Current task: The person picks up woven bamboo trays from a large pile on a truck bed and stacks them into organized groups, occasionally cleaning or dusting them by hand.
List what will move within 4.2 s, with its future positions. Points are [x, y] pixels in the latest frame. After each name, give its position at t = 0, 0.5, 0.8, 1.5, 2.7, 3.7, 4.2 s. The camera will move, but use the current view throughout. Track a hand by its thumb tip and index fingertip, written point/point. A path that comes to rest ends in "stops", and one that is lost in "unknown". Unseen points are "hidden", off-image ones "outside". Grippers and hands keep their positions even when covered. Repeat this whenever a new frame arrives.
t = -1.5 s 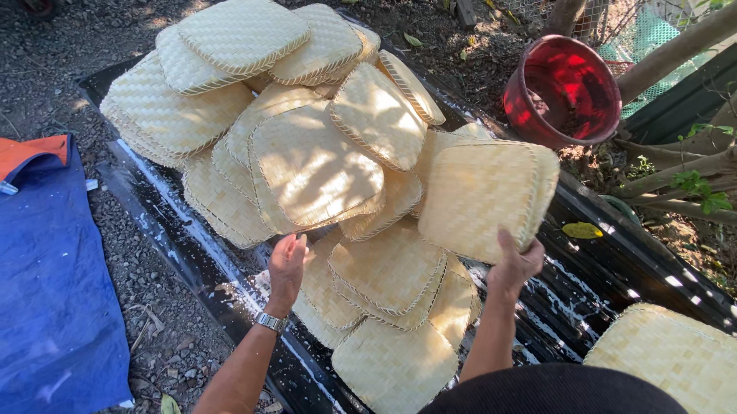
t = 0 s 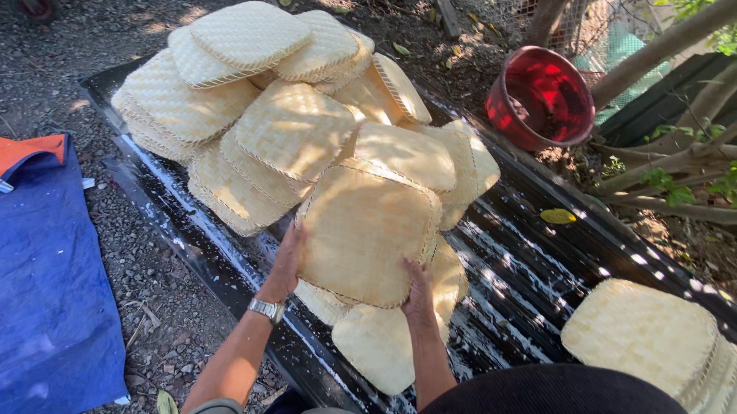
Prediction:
bunch of woven bamboo trays: [368, 232] [496, 377] [501, 407] [508, 388] [514, 395] outside outside
woven bamboo tray: hidden hidden [566, 364] [554, 326] outside hidden hidden
left hand: [299, 227]/[304, 218] [429, 352]/[449, 357] [466, 397]/[469, 378] [516, 397]/[507, 370] outside/[517, 366] outside outside
right hand: [404, 258]/[406, 243] outside/[556, 408] outside outside/[529, 398] outside outside outside

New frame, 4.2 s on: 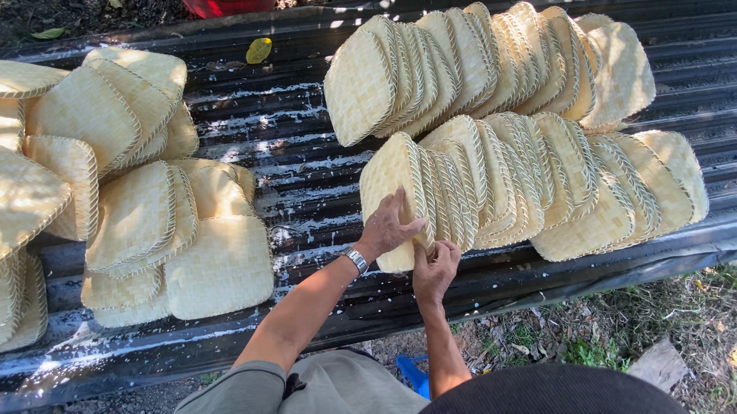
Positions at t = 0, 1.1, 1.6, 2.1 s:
left hand: [424, 225]/[396, 185] [409, 234]/[378, 194] [397, 234]/[365, 200] [258, 247]/[231, 235]
right hand: [416, 243]/[428, 246] [411, 257]/[455, 249] [400, 296]/[416, 280] [325, 277]/[336, 261]

